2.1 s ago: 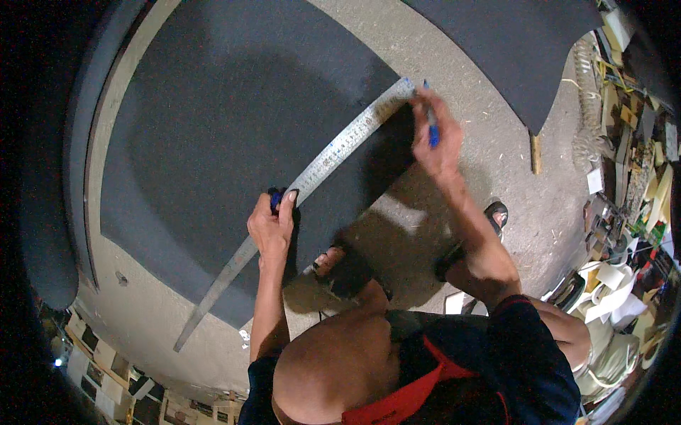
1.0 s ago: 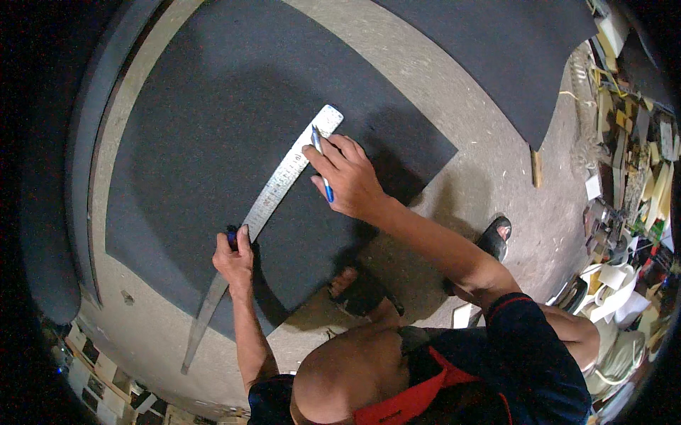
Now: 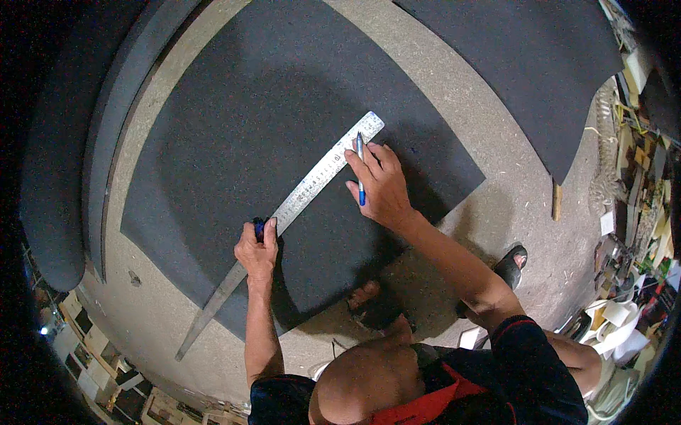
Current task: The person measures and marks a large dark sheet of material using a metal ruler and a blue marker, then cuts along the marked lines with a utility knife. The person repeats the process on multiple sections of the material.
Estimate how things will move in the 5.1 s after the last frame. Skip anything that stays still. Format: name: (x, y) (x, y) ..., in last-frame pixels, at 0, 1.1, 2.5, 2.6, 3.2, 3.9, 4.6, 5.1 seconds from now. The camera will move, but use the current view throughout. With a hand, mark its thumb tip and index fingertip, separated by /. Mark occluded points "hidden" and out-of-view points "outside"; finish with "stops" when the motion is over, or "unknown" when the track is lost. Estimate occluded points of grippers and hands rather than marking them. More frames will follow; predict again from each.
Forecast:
long metal ruler: (284, 215) (286, 209) (240, 106) stops
blue marker pen: (361, 169) (358, 168) (316, 60) (317, 59) (315, 57) (309, 9) stops
small blue marker cap: (259, 227) (256, 225) (218, 120) (219, 120) (216, 119) (220, 119) stops
left hand: (271, 220)/(259, 231) (266, 217)/(255, 232) (227, 113)/(213, 131) (227, 112)/(214, 130) (226, 111)/(213, 127) (231, 110)/(217, 126) stops
right hand: (351, 185)/(347, 152) (351, 182)/(346, 152) (302, 80)/(307, 44) (302, 79)/(307, 43) (300, 79)/(304, 40) (295, 18)/(300, 22) (295, 22)/(299, 28) (296, 23)/(299, 27)

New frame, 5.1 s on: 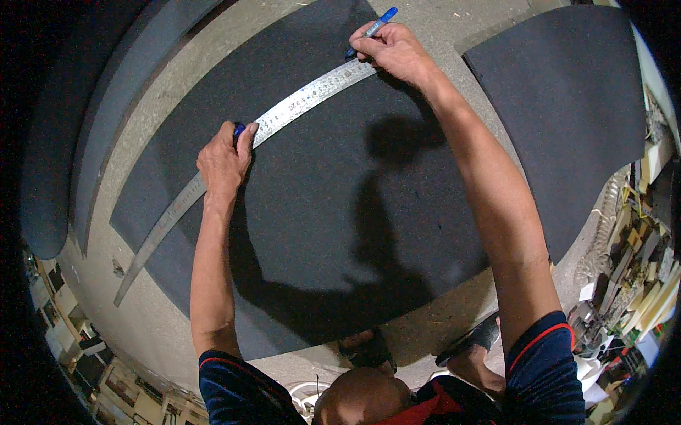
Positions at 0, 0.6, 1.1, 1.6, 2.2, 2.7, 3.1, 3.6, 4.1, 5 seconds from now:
long metal ruler: (262, 129) (264, 127) (298, 273) (362, 335) (379, 280) (423, 226) (421, 221) (424, 227) stops
blue marker pen: (372, 30) (412, 37) (365, 254) (503, 318) (497, 338) (480, 323) (476, 335) (469, 331) stops
small blue marker cap: (239, 131) (243, 128) (338, 241) (290, 327) (496, 332) (421, 211) (335, 103) (335, 93) (333, 88) (334, 94)
left hand: (251, 126)/(233, 140) (256, 124)/(237, 136) (347, 245)/(323, 246) (310, 333)/(283, 331) (484, 338)/(482, 329) (406, 211)/(386, 198) (370, 134)/(322, 81) (367, 122)/(326, 69) (366, 120)/(326, 66) (365, 123)/(322, 70)
right hand: (350, 43)/(352, 48) (387, 39)/(379, 35) (364, 264)/(356, 243) (490, 329)/(494, 313) (481, 339)/(495, 327) (472, 322)/(484, 310) (468, 332)/(481, 317) (460, 329)/(473, 319) stops

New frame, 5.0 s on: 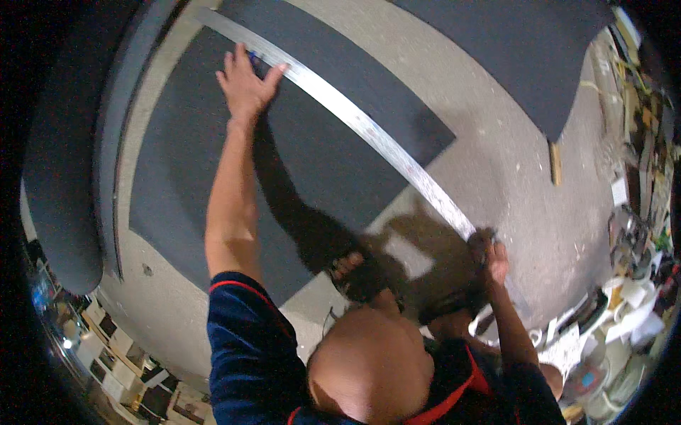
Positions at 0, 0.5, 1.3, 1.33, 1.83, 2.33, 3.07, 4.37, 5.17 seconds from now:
long metal ruler: (378, 138) (360, 120) (374, 136) (374, 136) (372, 131) (378, 135) (357, 121) (359, 116) (366, 117)

